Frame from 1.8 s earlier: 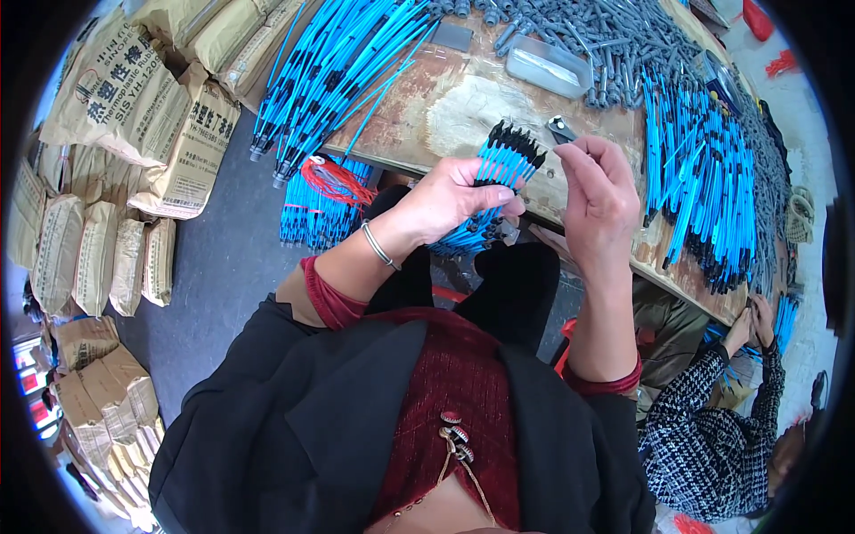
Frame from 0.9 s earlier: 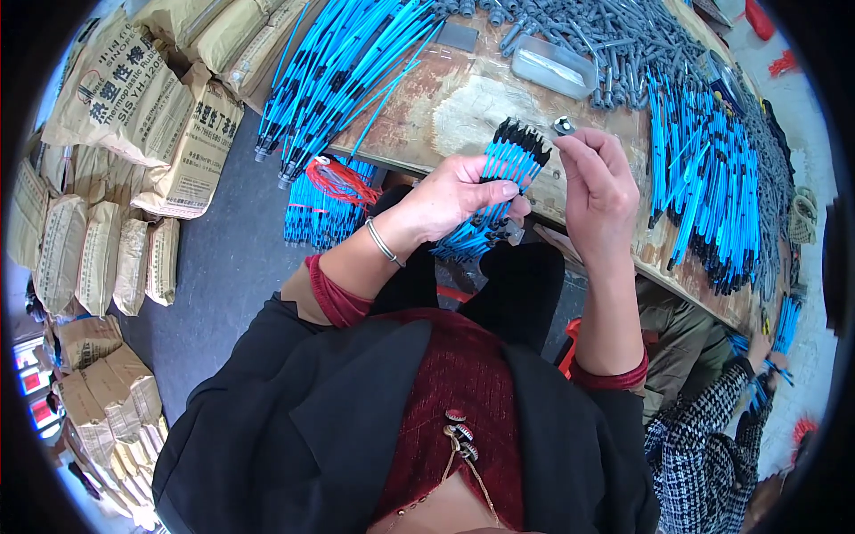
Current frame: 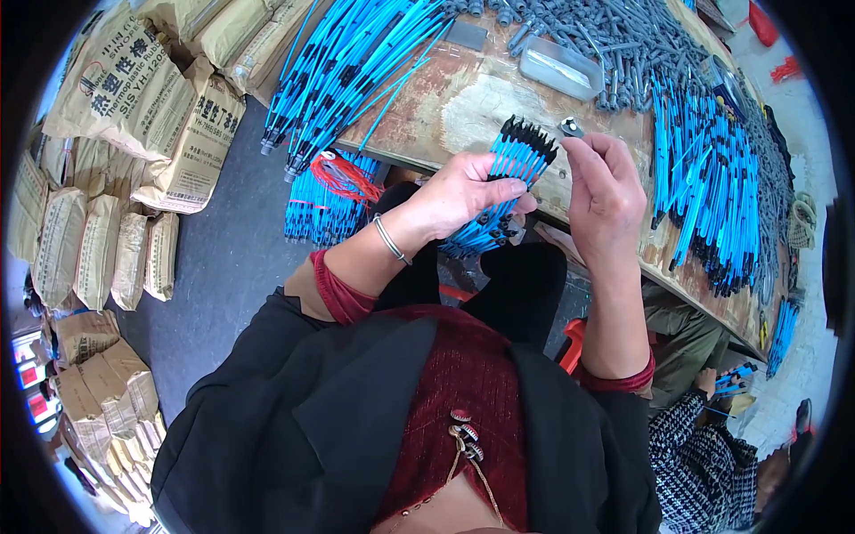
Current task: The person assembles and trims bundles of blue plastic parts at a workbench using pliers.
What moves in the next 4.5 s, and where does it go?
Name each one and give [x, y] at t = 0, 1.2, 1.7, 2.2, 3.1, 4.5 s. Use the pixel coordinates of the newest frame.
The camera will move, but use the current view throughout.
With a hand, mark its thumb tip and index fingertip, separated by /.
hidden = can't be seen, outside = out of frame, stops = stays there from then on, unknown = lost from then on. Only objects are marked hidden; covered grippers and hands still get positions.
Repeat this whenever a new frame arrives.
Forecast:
thin metal wire: [550, 147] [537, 139] [534, 139] [531, 142] [540, 145] [523, 193]
left hand: [523, 186]/[534, 178] [520, 192]/[533, 186] [518, 199]/[534, 188] [516, 204]/[534, 192] [520, 206]/[534, 197] [513, 220]/[533, 213]
right hand: [577, 157]/[572, 142] [571, 159]/[554, 136] [572, 158]/[552, 135] [558, 154]/[550, 141] [558, 155]/[551, 126] [574, 62]/[575, 61]

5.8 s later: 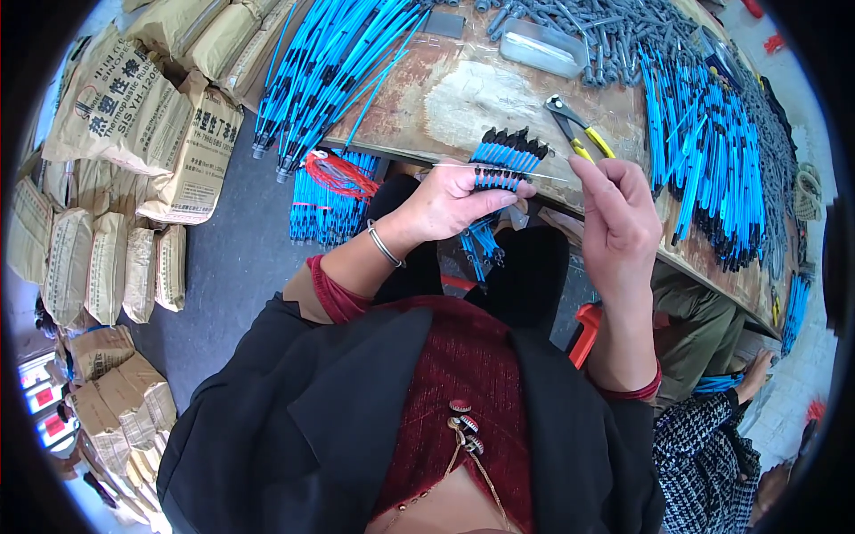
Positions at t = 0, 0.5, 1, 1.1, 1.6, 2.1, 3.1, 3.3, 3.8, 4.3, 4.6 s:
thin metal wire: [508, 171] [508, 169] [506, 169] [506, 169] [504, 161] [501, 160] [493, 157] [489, 158] [493, 164] [499, 166] [499, 170]
thin metal wire: [558, 158] [558, 155] [550, 152] [548, 150] [552, 150] [546, 142] [529, 138] [524, 140] [525, 147] [516, 143] [512, 142]
right hand: [592, 185]/[579, 160] [596, 182]/[580, 156] [580, 168]/[568, 149] [579, 163]/[567, 146] [570, 161]/[563, 146] [571, 153]/[566, 139] [559, 154]/[540, 126] [559, 153]/[535, 130] [560, 161]/[535, 142] [542, 167]/[530, 137] [539, 163]/[527, 131]

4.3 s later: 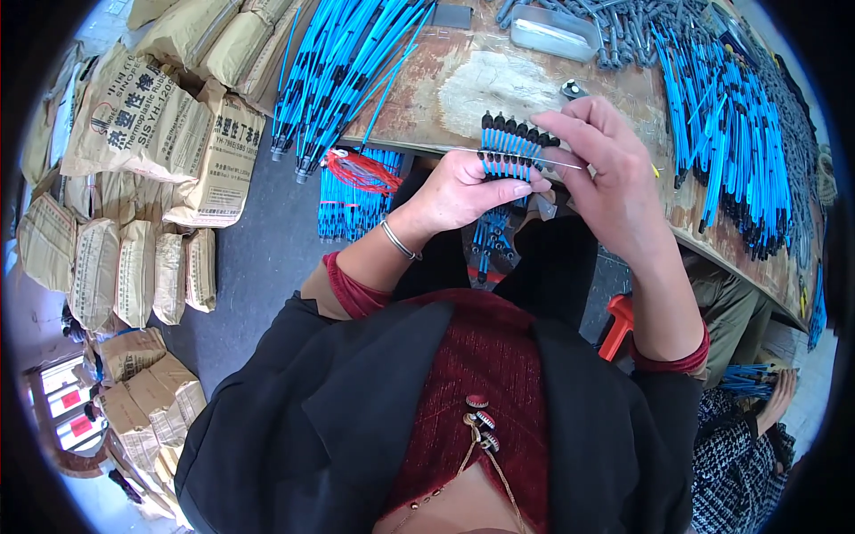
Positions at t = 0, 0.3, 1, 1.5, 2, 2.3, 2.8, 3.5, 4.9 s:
bundle of blue umbrella ribs with black joints: [506, 168] [507, 169] [508, 169] [499, 103] [500, 240] [497, 215] [509, 224] [511, 220] [494, 212]
thin metal wire: [516, 156] [517, 160] [515, 161] [500, 236] [478, 325] [465, 311] [485, 309] [484, 299] [472, 280]
thin metal wire: [529, 131] [524, 130] [522, 126] [517, 193] [507, 274] [507, 257] [522, 257] [526, 245] [510, 228]
left hand: [526, 186]/[541, 180] [527, 189]/[543, 185] [529, 187]/[545, 177] [516, 72]/[532, 58] [501, 269]/[522, 249] [489, 254]/[507, 233] [499, 264]/[530, 235] [497, 259]/[524, 236] [487, 239]/[512, 238]
right hand: [558, 155]/[542, 124] [554, 150]/[539, 118] [595, 142]/[589, 112] [665, 114]/[665, 85] [570, 16]/[572, 17] [555, 26]/[559, 23] [590, 153]/[585, 142] [598, 170]/[595, 160] [569, 136]/[565, 128]

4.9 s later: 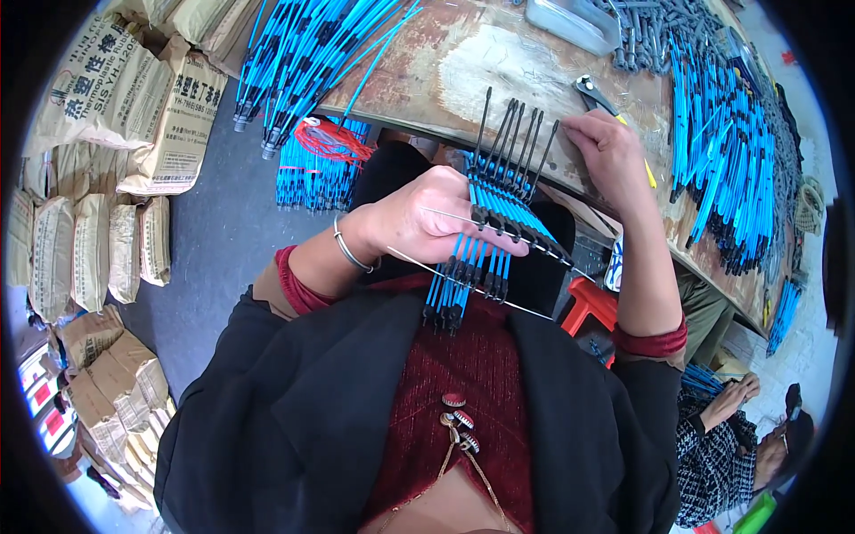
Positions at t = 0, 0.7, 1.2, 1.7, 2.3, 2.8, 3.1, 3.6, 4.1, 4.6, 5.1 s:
bundle of blue umbrella ribs with black joints: [500, 214] [497, 213] [498, 208] [496, 201] [493, 199] [493, 200] [493, 197] [491, 193] [486, 189] [483, 186] [469, 186]
thin metal wire: [470, 287] [467, 289] [476, 278] [474, 270] [461, 260] [463, 260] [464, 260] [461, 254] [450, 244] [442, 235] [415, 237]
thin metal wire: [516, 234] [509, 237] [519, 229] [517, 218] [508, 207] [508, 207] [508, 207] [508, 200] [493, 188] [488, 180] [461, 184]
thin metal wire: hidden hidden hidden hidden [532, 117] [510, 92] [516, 92] [513, 89] [507, 83] stops
right hand: [574, 132]/[570, 123] [576, 133]/[543, 114] [583, 147]/[564, 131] [579, 143]/[559, 127] [571, 128]/[547, 113] [555, 110]/[522, 97] [561, 111]/[530, 99] [557, 106]/[526, 97] [554, 103]/[522, 94] stops

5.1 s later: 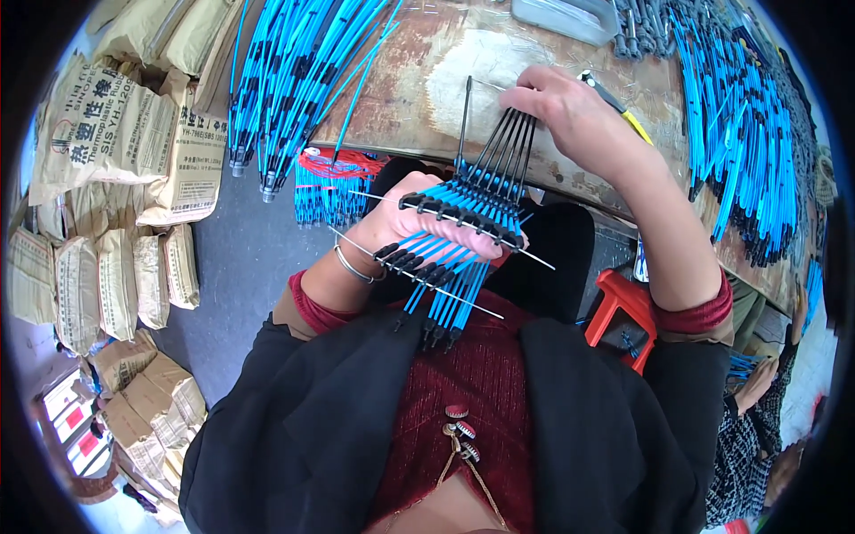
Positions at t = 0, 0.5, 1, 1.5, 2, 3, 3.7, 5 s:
bundle of blue umbrella ribs with black joints: [470, 212] [459, 210] [450, 211] [454, 209] [488, 338] [516, 285] [497, 268] [507, 242]
thin metal wire: [414, 278] [398, 273] [379, 273] [381, 272] [428, 449] hidden hidden hidden
thin metal wire: [457, 218] [443, 216] [425, 213] [427, 214] [467, 440] hidden hidden hidden
thin metal wire: [497, 88] [498, 86] [499, 89] [503, 87] [518, 131] [544, 228] [517, 217] [517, 202]
left hand: [461, 223]/[507, 211] [432, 175]/[500, 225] [444, 215]/[451, 222] [458, 250]/[466, 203] [476, 367]/[499, 361] [533, 309]/[545, 280] [504, 252]/[513, 231] outside
right hand: [547, 108]/[513, 98] [541, 107]/[511, 99] [544, 108]/[514, 99] [543, 106]/[507, 97] [546, 206]/[510, 197] [496, 272]/[548, 228] [484, 254]/[501, 229] [495, 232]/[508, 215]

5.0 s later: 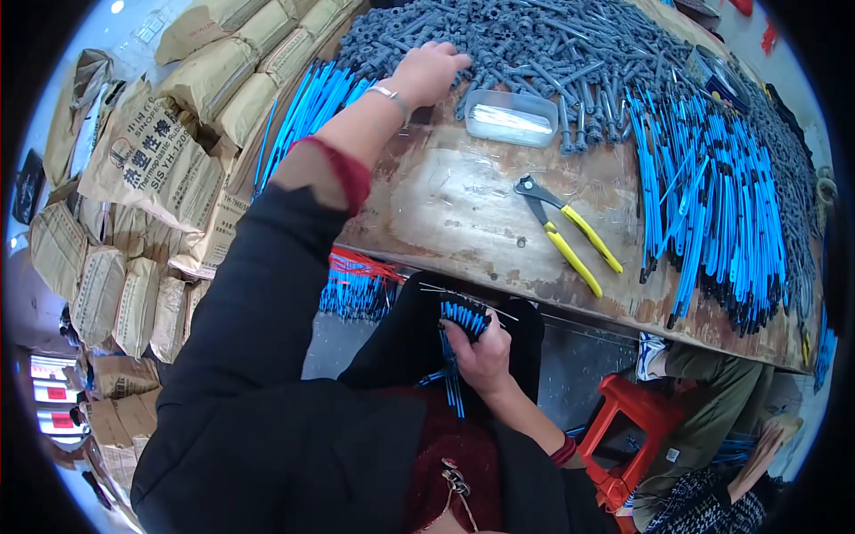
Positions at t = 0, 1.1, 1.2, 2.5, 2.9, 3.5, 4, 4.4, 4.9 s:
bundle of blue umbrella ribs with black joints: [458, 334] [448, 336] [447, 336] hidden [440, 332] [437, 335] [438, 329] [428, 334] [415, 349]
thin metal wire: [470, 299] [455, 295] [455, 295] [447, 293] [450, 287] [444, 292] [447, 284] [433, 287] [425, 295]
gray plastic umbrella runner: hidden [413, 267] [414, 266] [417, 272] [413, 273] [409, 289] [416, 282] [409, 290] [400, 312]
left hand: [453, 80]/[465, 62] [415, 272]/[427, 255] [417, 273]/[428, 255] [418, 309]/[421, 257] [416, 299]/[413, 257] [409, 312]/[410, 279] [415, 302]/[412, 265] [402, 309]/[409, 276] [393, 327]/[412, 300]

